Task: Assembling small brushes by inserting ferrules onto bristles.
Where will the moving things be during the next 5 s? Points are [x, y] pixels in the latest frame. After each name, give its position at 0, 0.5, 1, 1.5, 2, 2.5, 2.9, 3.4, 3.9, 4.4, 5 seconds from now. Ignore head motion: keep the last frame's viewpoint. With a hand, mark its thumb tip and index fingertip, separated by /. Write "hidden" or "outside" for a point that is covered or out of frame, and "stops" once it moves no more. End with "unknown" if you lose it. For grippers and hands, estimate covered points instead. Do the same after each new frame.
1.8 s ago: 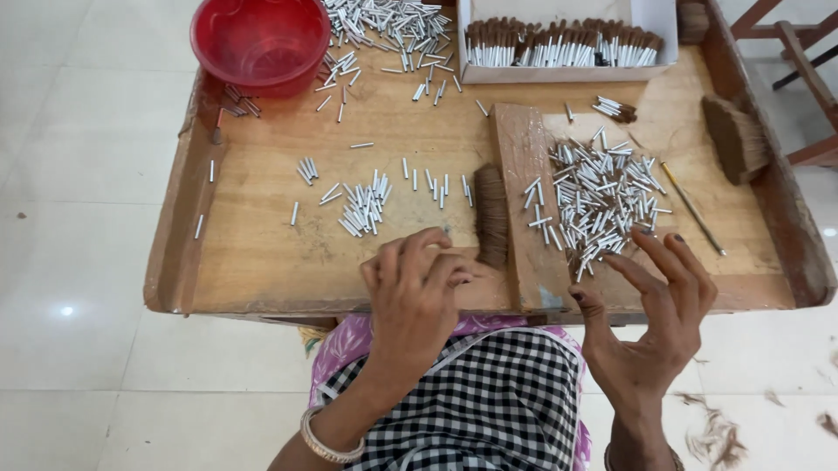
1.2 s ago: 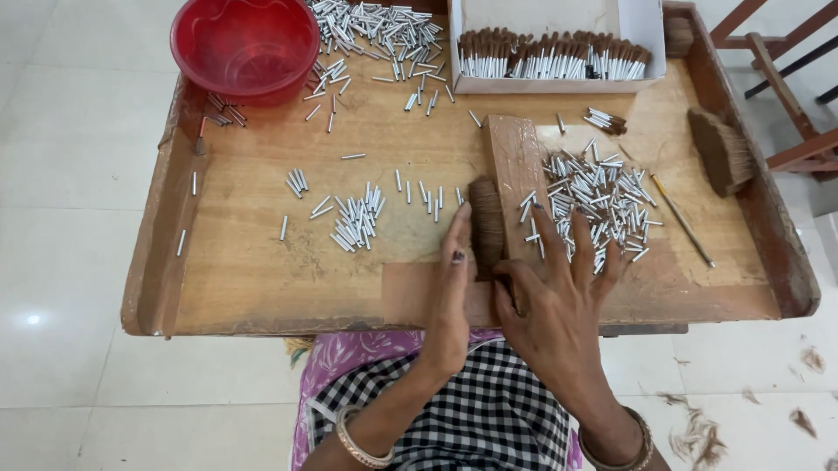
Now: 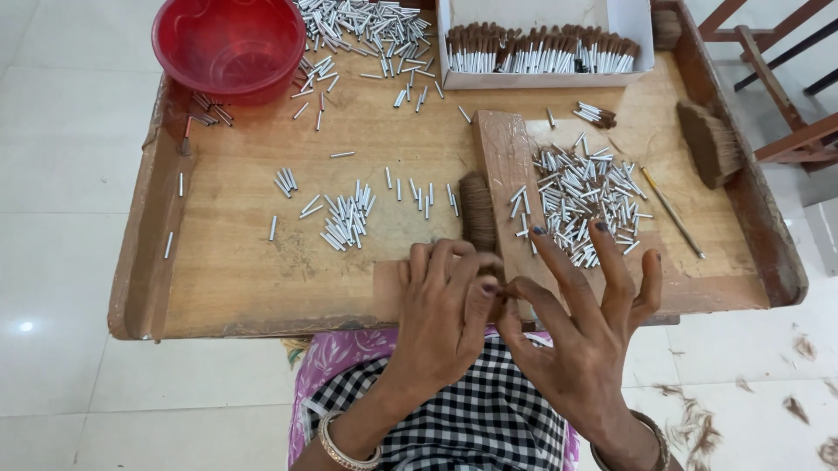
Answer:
silver ferrule: hidden hidden hidden [373, 264] [469, 334] [460, 327] [465, 333] [484, 340] hidden hidden hidden
small tuft of brown bristles: [501, 292] [490, 313] [473, 312] [460, 319] [477, 329] [470, 329] [473, 335] [491, 341] hidden hidden hidden
small tuft of brown bristles: hidden hidden hidden hidden hidden hidden hidden hidden hidden [493, 286] [478, 300]
left hand: [489, 279]/[493, 267] [477, 312]/[484, 309] [372, 274]/[372, 265] [358, 267]/[354, 263] [453, 332]/[455, 331] [438, 324]/[445, 317] [433, 327]/[441, 324] [461, 332]/[465, 330] [460, 296]/[451, 249] [472, 283]/[469, 255] [454, 315]/[455, 255]
right hand: [511, 301]/[516, 290] [537, 312]/[518, 305] [507, 311]/[485, 304] [485, 321]/[469, 313] [507, 327]/[495, 325] [498, 335]/[484, 325] [484, 337]/[472, 315] [514, 335]/[501, 334] [487, 279]/[484, 264] [502, 302]/[510, 283] [489, 329]/[491, 291]

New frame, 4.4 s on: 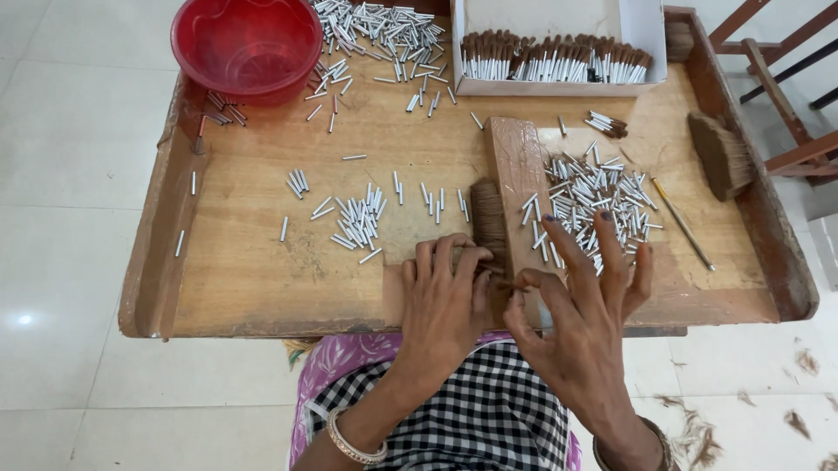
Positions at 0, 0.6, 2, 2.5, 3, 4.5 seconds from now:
silver ferrule: [371, 255] [371, 255] [371, 255] [419, 286] [475, 336] hidden
small tuft of brown bristles: [507, 285] [490, 298] [471, 336] [473, 326] [486, 339] hidden
left hand: [484, 281]/[482, 253] [469, 313]/[469, 253] [472, 343]/[465, 334] [382, 307]/[386, 282] [456, 339]/[459, 340] [475, 310]/[474, 267]
right hand: [515, 302]/[524, 283] [501, 328]/[504, 290] [496, 335]/[486, 327] [499, 327]/[487, 325] [519, 333]/[499, 330] [556, 303]/[561, 300]

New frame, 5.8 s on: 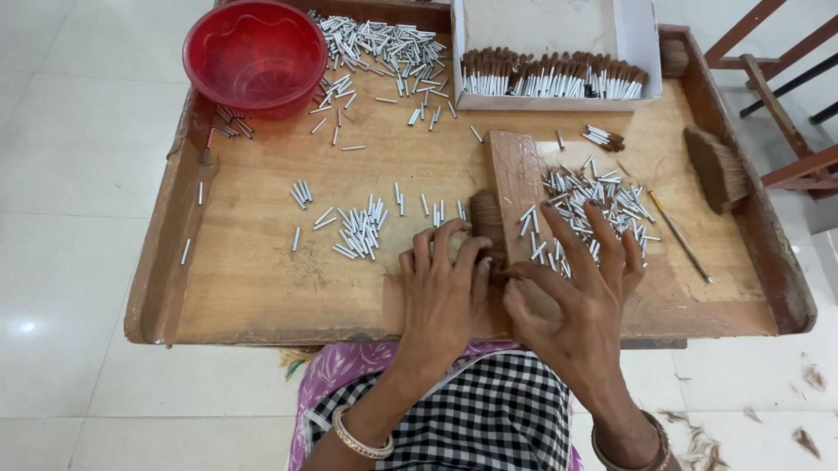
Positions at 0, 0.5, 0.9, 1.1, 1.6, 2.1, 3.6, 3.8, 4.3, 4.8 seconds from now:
silver ferrule: hidden hidden hidden hidden [378, 280] [474, 345] hidden hidden hidden hidden
small tuft of brown bristles: [501, 276] [516, 315] [475, 327] [473, 318] [457, 328] [486, 343] hidden hidden hidden hidden
small tuft of brown bristles: hidden hidden hidden hidden hidden hidden hidden hidden [504, 282] [508, 314]
left hand: [481, 272]/[480, 252] [506, 315]/[501, 306] [471, 329]/[466, 323] [412, 298]/[406, 291] [362, 289]/[366, 276] [455, 344]/[458, 343] [480, 312]/[464, 259] [474, 298]/[459, 243] [485, 275]/[479, 251] [502, 317]/[495, 314]
right hand: [512, 292]/[509, 276] [529, 320]/[524, 305] [503, 333]/[487, 317] [502, 319]/[482, 310] [470, 330]/[464, 325] [520, 347]/[500, 333] [503, 275]/[510, 260] [492, 279]/[491, 263] [514, 301]/[517, 285] [525, 329]/[522, 302]

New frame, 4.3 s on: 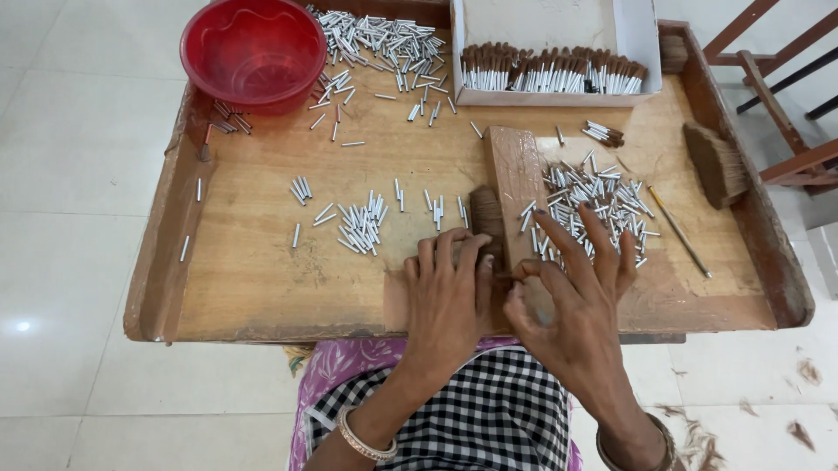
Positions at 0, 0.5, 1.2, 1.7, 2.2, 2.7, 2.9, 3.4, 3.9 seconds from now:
silver ferrule: hidden hidden hidden [442, 315] [465, 334] [459, 330] [454, 332] [474, 345] hidden
small tuft of brown bristles: [507, 276] [510, 307] [476, 316] [455, 315] [474, 335] [469, 332] [461, 335] [482, 346] hidden
left hand: [487, 270]/[481, 246] [505, 310]/[498, 307] [417, 288]/[409, 280] [427, 315]/[427, 315] [439, 330]/[445, 332] [443, 322]/[437, 324] [442, 324]/[436, 325] [455, 337]/[456, 339] [474, 296]/[462, 247]
right hand: [516, 295]/[520, 279] [528, 322]/[525, 295] [506, 318]/[485, 308] [476, 318]/[473, 315] [504, 332]/[486, 326] [490, 337]/[471, 320] [484, 340]/[466, 316] [508, 334]/[494, 334] [492, 278]/[490, 262]

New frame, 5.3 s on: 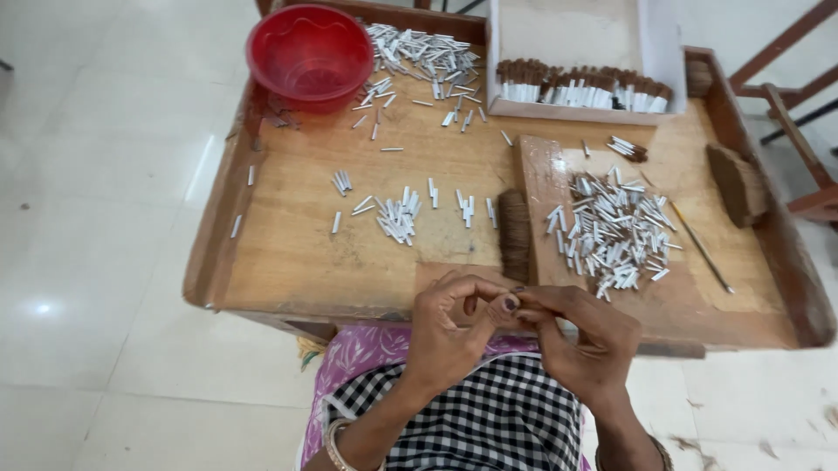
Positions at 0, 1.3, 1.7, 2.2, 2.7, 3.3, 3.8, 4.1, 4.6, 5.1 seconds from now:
silver ferrule: [337, 221] [527, 315] [521, 313] [510, 313] [503, 292] [527, 316] [534, 341] hidden hidden hidden
small tuft of brown bristles: [515, 302] [533, 317] [523, 316] [516, 314] [516, 295] [535, 320] [537, 342] hidden hidden hidden
left hand: [514, 301]/[510, 296] [503, 309]/[507, 305] [502, 305]/[500, 305] [491, 319]/[506, 302] [489, 296]/[490, 287] [501, 314]/[512, 310] [515, 336]/[522, 336] [501, 274]/[506, 232] [508, 258]/[519, 218] [529, 274]/[529, 252]
right hand: [542, 307]/[529, 290] [554, 321]/[546, 308] [553, 330]/[537, 305] [539, 305]/[523, 310] [536, 315]/[556, 273] [558, 320]/[546, 311] [557, 347]/[545, 340] [551, 300]/[569, 280] [544, 284]/[547, 265] [545, 274]/[549, 261]

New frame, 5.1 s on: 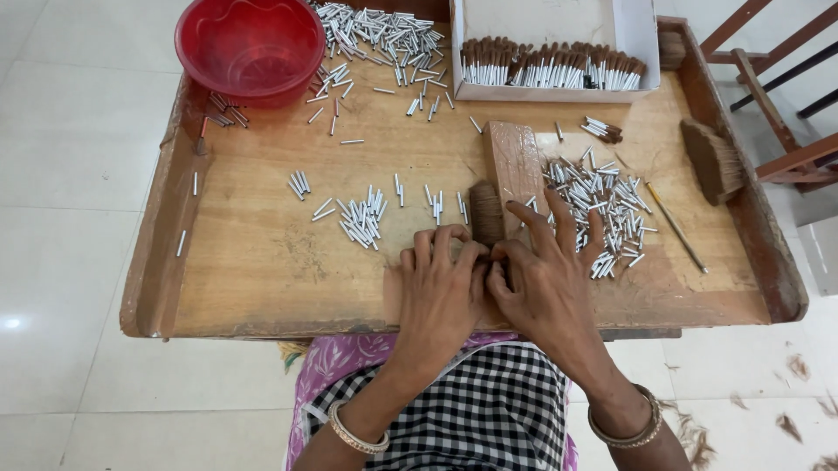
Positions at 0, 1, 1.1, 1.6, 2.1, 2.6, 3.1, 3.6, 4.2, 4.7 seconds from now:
silver ferrule: hidden hidden hidden [337, 251] [466, 334] [465, 336] [458, 332] [472, 346] hidden hidden
small tuft of brown bristles: [488, 262] [506, 318] [494, 318] [468, 314] [475, 330] [473, 339] [465, 335] [479, 348] hidden hidden
left hand: [481, 274]/[478, 250] [504, 323]/[499, 312] [492, 322]/[487, 312] [323, 251]/[328, 245] [448, 333]/[452, 329] [444, 332]/[451, 334] [442, 326]/[443, 324] [448, 341]/[459, 342] [477, 299]/[462, 243] [483, 268]/[477, 249]
right hand: [496, 272]/[499, 258] [543, 313]/[525, 311] [536, 324]/[517, 308] [499, 315]/[480, 306] [494, 328]/[487, 325] [501, 340]/[487, 330] [494, 338]/[480, 324] [499, 341]/[492, 343] [493, 276]/[492, 258] [496, 270]/[498, 254]

